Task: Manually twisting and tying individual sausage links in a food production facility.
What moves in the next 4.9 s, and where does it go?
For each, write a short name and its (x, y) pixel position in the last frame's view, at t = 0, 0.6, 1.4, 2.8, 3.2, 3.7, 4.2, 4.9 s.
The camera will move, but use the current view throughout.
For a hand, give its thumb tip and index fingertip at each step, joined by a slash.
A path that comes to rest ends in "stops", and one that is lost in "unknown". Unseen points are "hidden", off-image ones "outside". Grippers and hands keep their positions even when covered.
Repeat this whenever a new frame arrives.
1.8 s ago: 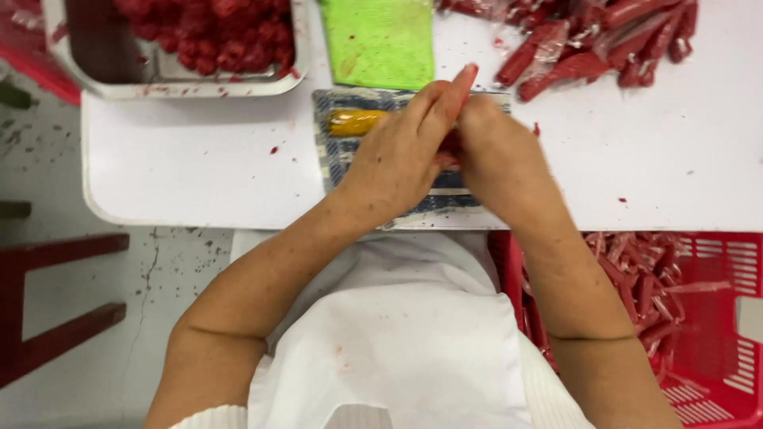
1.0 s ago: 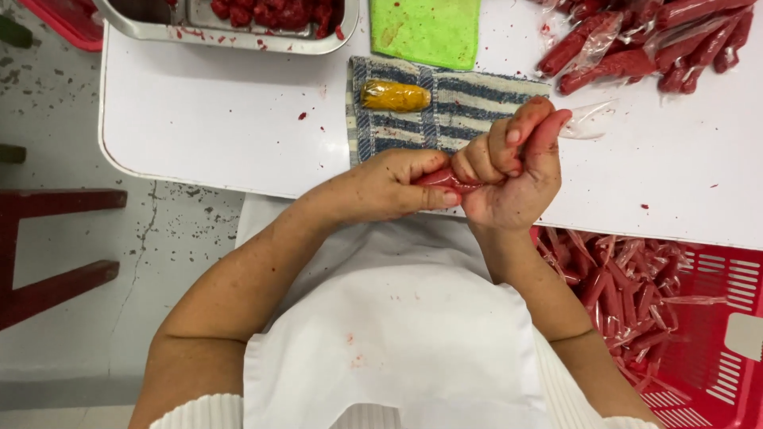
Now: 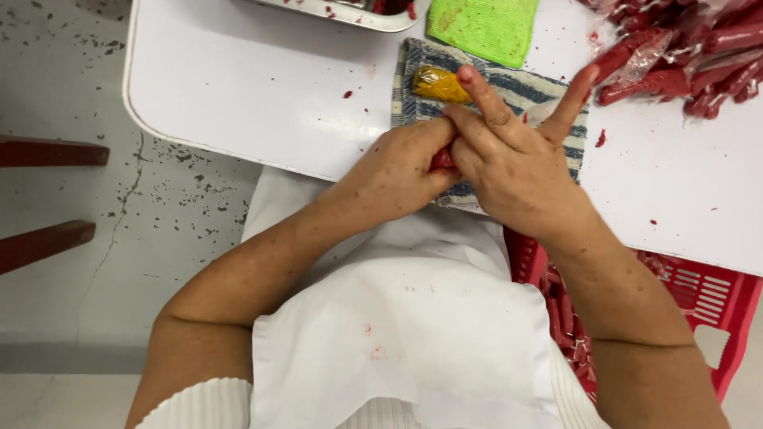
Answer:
red sausage in clear casing: (442, 158) (352, 179) (464, 119) (502, 245) (485, 127) (529, 161) (525, 159) (517, 175)
left hand: (457, 172)/(441, 165) (379, 192)/(369, 201) (473, 161)/(471, 55) (490, 213)/(477, 219) (518, 162)/(520, 179) (500, 170)/(495, 183) (536, 186)/(508, 155) (541, 170)/(537, 176)
right hand: (461, 137)/(456, 142) (444, 109)/(475, 103) (513, 108)/(488, 129) (535, 247)/(517, 253) (541, 144)/(541, 142) (516, 165)/(514, 172) (529, 182)/(523, 156) (509, 175)/(496, 138)

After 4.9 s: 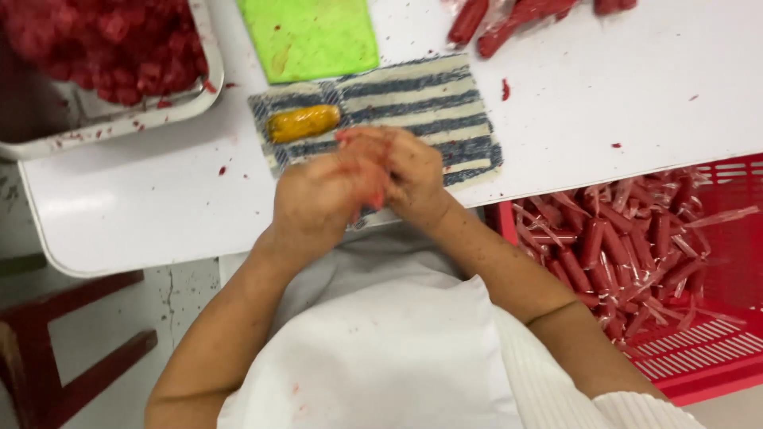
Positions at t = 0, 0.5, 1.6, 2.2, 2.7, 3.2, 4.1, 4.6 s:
red sausage in clear casing: (515, 24) outside (329, 199) (300, 209) (230, 238) (139, 310) (385, 164) (369, 147)
left hand: (376, 183)/(387, 186) (534, 49)/outside (328, 211)/(325, 223) (325, 220)/(287, 223) (208, 249)/(223, 266) (112, 323)/(148, 323) (363, 152)/(375, 146) (320, 209)/(346, 205)
right hand: (364, 194)/(355, 157) (599, 256)/(615, 219) (367, 159)/(367, 163) (304, 172)/(320, 177) (270, 241)/(236, 164) (164, 25)/outside (402, 171)/(380, 179) (353, 184)/(354, 183)

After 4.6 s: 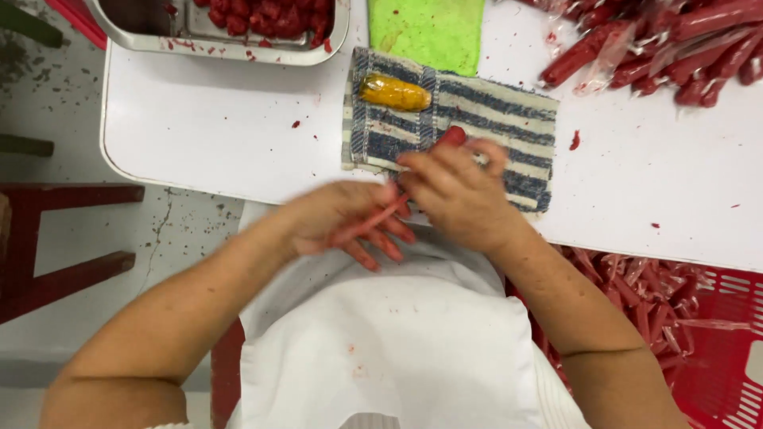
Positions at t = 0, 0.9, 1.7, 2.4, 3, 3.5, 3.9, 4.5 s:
red sausage in clear casing: (441, 149) (440, 99) (457, 173) (439, 206) hidden hidden hidden hidden
red sausage in clear casing: (575, 56) (575, 56) (575, 56) (575, 56) (575, 56) (572, 71) (579, 44) (427, 164)
left hand: (379, 190)/(401, 195) (459, 154)/(456, 169) (460, 190)/(439, 174) (435, 201)/(430, 206) (489, 162)/(505, 149) (495, 136)/(498, 136) (489, 140)/(497, 128) (460, 181)/(432, 180)
right hand: (416, 178)/(415, 177) (467, 132)/(464, 131) (462, 185)/(448, 181) (450, 210)/(436, 164) (648, 154)/(634, 134) (593, 79)/(612, 73) (568, 39)/(585, 44) (572, 158)/(611, 107)

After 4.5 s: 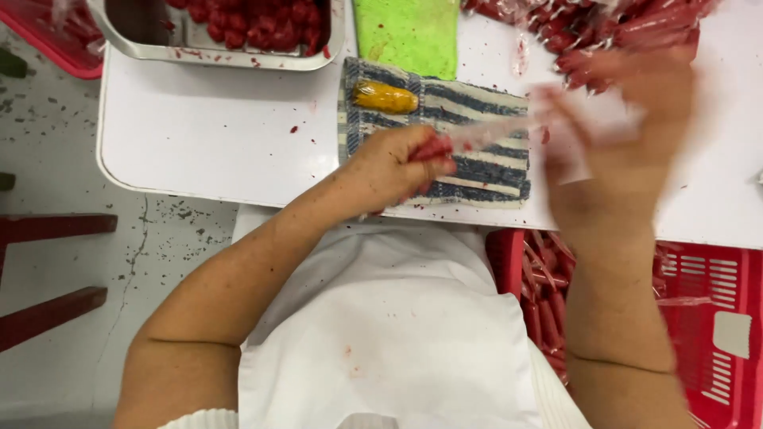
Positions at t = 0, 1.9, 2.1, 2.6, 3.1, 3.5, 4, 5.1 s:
red sausage in clear casing: (420, 155) (158, 245) (257, 194) (420, 129) (458, 160) (423, 203) (434, 110) (451, 150)
left hand: (451, 167)/(426, 168) (166, 239)/(184, 241) (273, 154)/(271, 184) (429, 88)/(446, 100) (340, 126)/(369, 145) (400, 224)/(400, 229) (454, 149)/(458, 168) (453, 150)/(458, 131)
right hand: (551, 126)/(578, 81) outside (291, 61)/(256, 8) (443, 137)/(446, 146) (439, 154)/(440, 167) (442, 233)/(429, 236) (458, 136)/(456, 138) (443, 152)/(472, 128)

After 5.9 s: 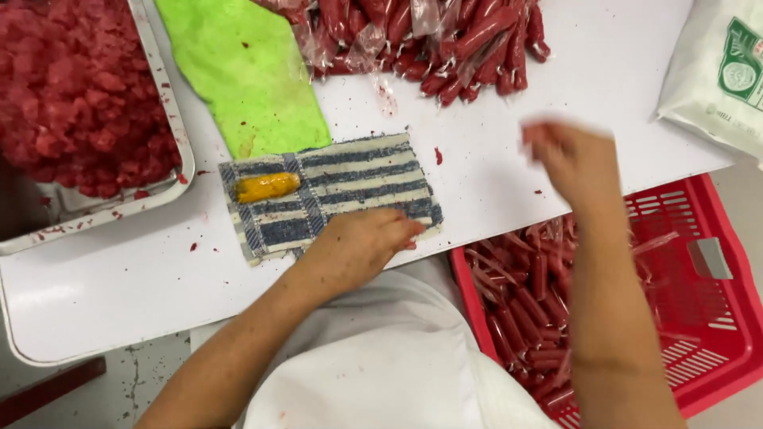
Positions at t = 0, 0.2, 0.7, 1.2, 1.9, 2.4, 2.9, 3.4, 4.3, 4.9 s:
red sausage in clear casing: hidden (488, 32) (375, 190) (305, 238) (290, 263) (251, 306) (68, 421) (261, 259) (325, 223) (305, 197)
left hand: (403, 239)/(418, 222) (370, 250)/(376, 240) (394, 207)/(359, 145) (318, 246)/(300, 260) (306, 268)/(276, 284) (257, 303)/(242, 320) (72, 408)/(118, 395) (247, 271)/(263, 221) (306, 292)/(315, 298) (340, 230)/(351, 242)
right hand: (530, 129)/(525, 130) (500, 13)/(511, 19) (403, 141)/(385, 149) (312, 236)/(313, 212) (305, 223)/(324, 237) (276, 269)/(295, 247) (177, 160)/(203, 27) (286, 236)/(301, 247) (319, 276)/(311, 269) (334, 207)/(338, 211)

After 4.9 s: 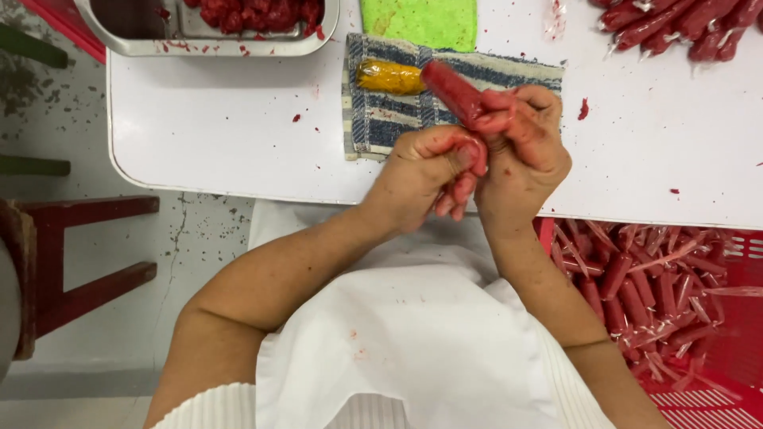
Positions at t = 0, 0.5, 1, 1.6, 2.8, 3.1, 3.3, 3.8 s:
red sausage in clear casing: (454, 94) (451, 148) (453, 146) (445, 136) hidden hidden hidden hidden
red sausage in clear casing: hidden hidden hidden hidden outside (705, 48) (545, 107) (430, 154)
left hand: (476, 147)/(482, 165) (460, 169)/(456, 156) (461, 194)/(448, 167) (436, 110)/(432, 120) (458, 166)/(469, 163) (523, 122)/(520, 84) (561, 136)/(557, 65) (445, 159)/(415, 171)
right hand: (485, 117)/(485, 124) (462, 151)/(452, 158) (455, 139)/(456, 131) (436, 137)/(439, 118) outside (758, 25)/outside (589, 78)/(627, 39) (446, 139)/(461, 129)

